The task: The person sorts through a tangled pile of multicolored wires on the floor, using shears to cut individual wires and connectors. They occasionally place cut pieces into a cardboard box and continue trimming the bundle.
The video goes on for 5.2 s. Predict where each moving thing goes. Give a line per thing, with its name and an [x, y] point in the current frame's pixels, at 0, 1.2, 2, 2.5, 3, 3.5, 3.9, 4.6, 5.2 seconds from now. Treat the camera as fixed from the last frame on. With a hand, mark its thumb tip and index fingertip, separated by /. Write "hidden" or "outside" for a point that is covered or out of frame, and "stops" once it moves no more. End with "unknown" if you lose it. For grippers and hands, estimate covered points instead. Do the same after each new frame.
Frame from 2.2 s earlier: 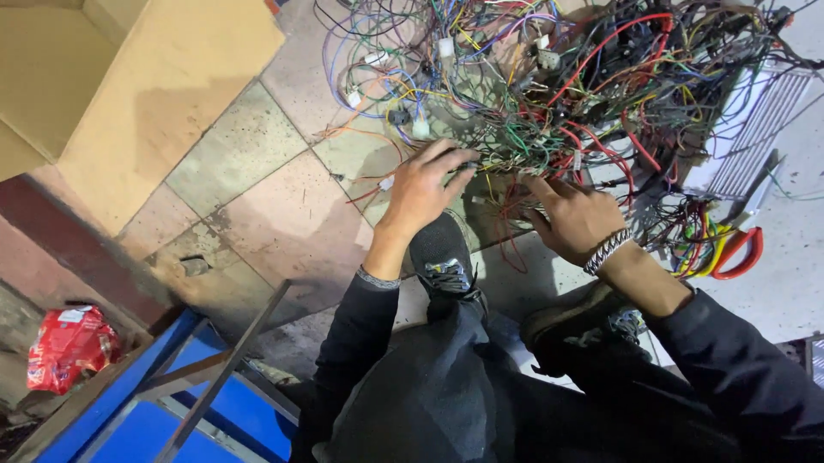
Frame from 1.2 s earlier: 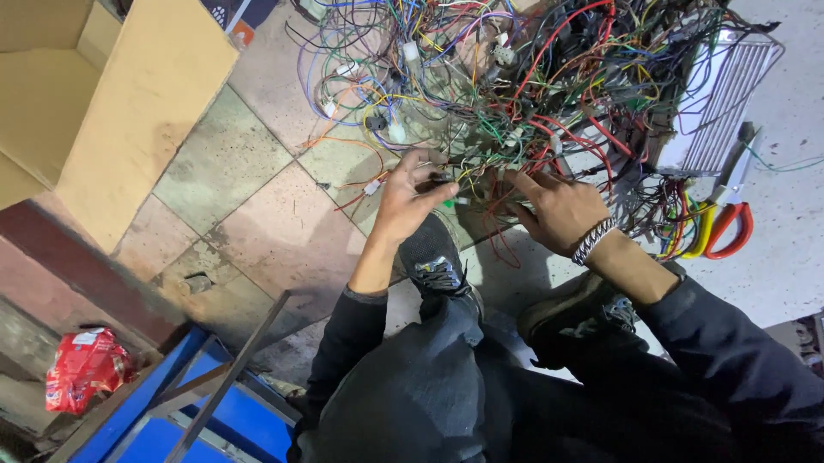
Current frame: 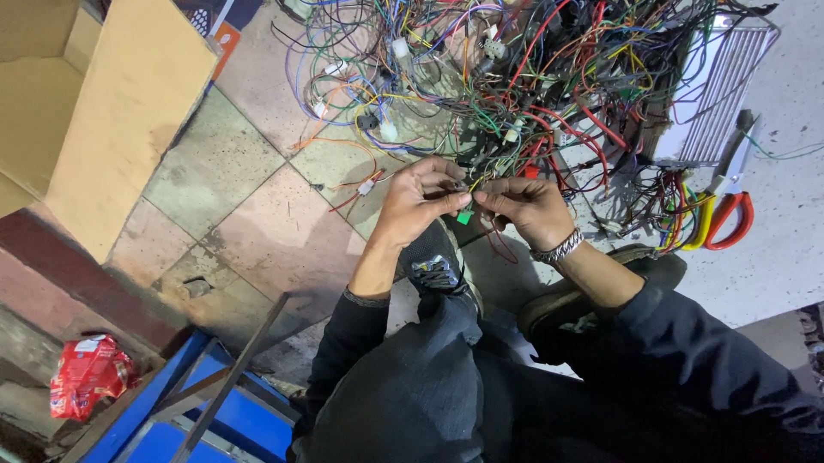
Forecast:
red and yellow handled shears: [721, 195] [721, 195] [721, 195] [721, 195] [738, 167] [605, 219] [484, 234] [472, 218] [471, 212]
yellow wire piece with green connector: [467, 202] [456, 198] [468, 204] [450, 202] [453, 179] [446, 178] [428, 193] [416, 187] [416, 194]
tangled pile of multicolored wires: [521, 84] [509, 89] [503, 93] [513, 89] [521, 88] [520, 92] [504, 90] [498, 85] [493, 83]
left hand: [468, 199]/[459, 174] [450, 197]/[433, 189] [477, 189]/[479, 203] [453, 179]/[459, 178] [452, 167]/[452, 161] [450, 172]/[444, 170] [429, 178]/[424, 175] [417, 169]/[418, 166] [417, 172]/[418, 172]
right hand: [481, 198]/[486, 194] [477, 187]/[487, 185] [489, 185]/[483, 194] [638, 210]/[636, 213] [693, 193]/[749, 183] [528, 245]/[542, 224] [504, 234]/[499, 263] [504, 226]/[518, 265] [497, 231]/[519, 264]

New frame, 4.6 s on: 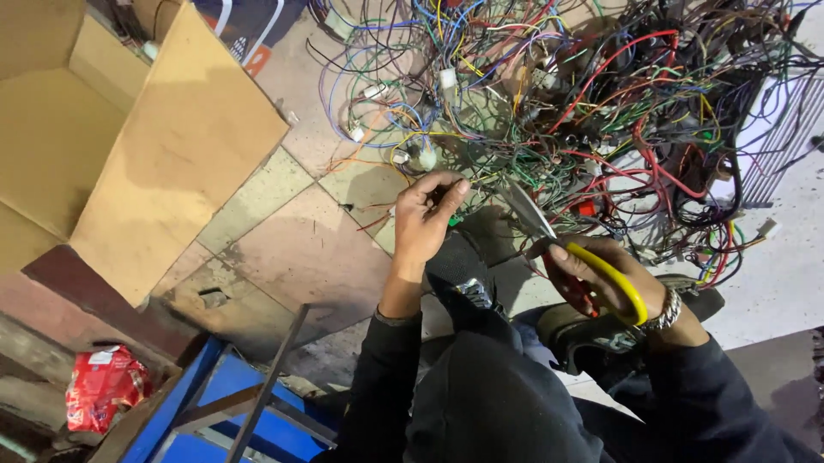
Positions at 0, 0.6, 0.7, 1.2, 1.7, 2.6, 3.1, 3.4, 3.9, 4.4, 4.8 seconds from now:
red and yellow handled shears: [563, 252] [562, 245] [559, 244] [555, 240] [554, 237] [580, 232] [593, 235] [595, 240] [620, 232] [611, 235] [613, 235]
yellow wire piece with green connector: [463, 203] [463, 210] [465, 210] [473, 216] [478, 221] [489, 246] [512, 224] [515, 226] [535, 232] [532, 236] [528, 234]
tangled pile of multicolored wires: [566, 109] [562, 107] [562, 108] [570, 114] [574, 119] [586, 125] stops
left hand: [466, 186]/[465, 181] [466, 188]/[465, 187] [467, 190]/[466, 189] [473, 196]/[472, 196] [479, 198]/[479, 199] [491, 245]/[490, 232] [504, 211]/[498, 207] [503, 202]/[498, 200] [516, 214]/[512, 211] [518, 213]/[517, 204] [504, 153]/[503, 139]
right hand: [555, 245]/[569, 284] [548, 249]/[570, 283] [543, 248]/[566, 279] [525, 250]/[543, 263] [530, 252]/[542, 255] [508, 251]/[525, 231] [532, 244]/[544, 221] [526, 246]/[542, 222] [559, 241]/[576, 210] [547, 251]/[564, 218] [548, 251]/[568, 220]

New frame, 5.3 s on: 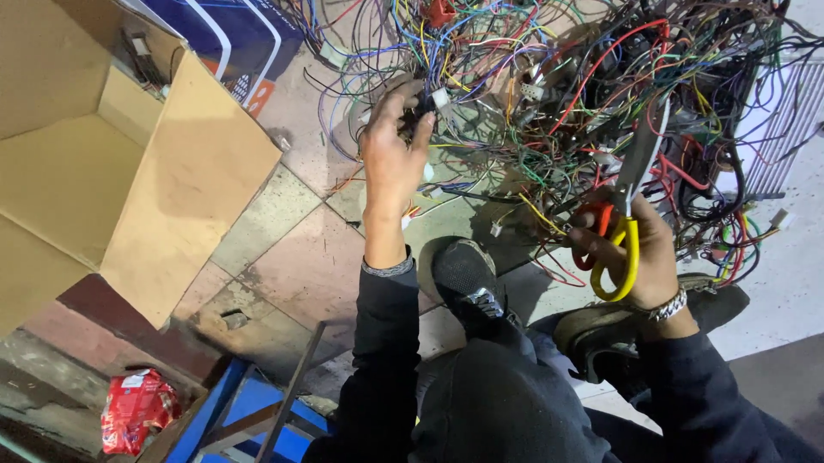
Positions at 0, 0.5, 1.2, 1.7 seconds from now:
red and yellow handled shears: [623, 212] [628, 212] [633, 215] [601, 215]
yellow wire piece with green connector: [546, 219] [547, 219] [551, 221] [526, 225]
tangled pile of multicolored wires: [551, 105] [554, 107] [567, 97] [579, 106]
left hand: [428, 122]/[417, 86] [462, 125]/[457, 108] [443, 53]/[437, 41] [475, 114]/[459, 101]
right hand: [577, 241]/[592, 199] [584, 241]/[596, 200] [595, 247]/[607, 203] [572, 239]/[586, 202]

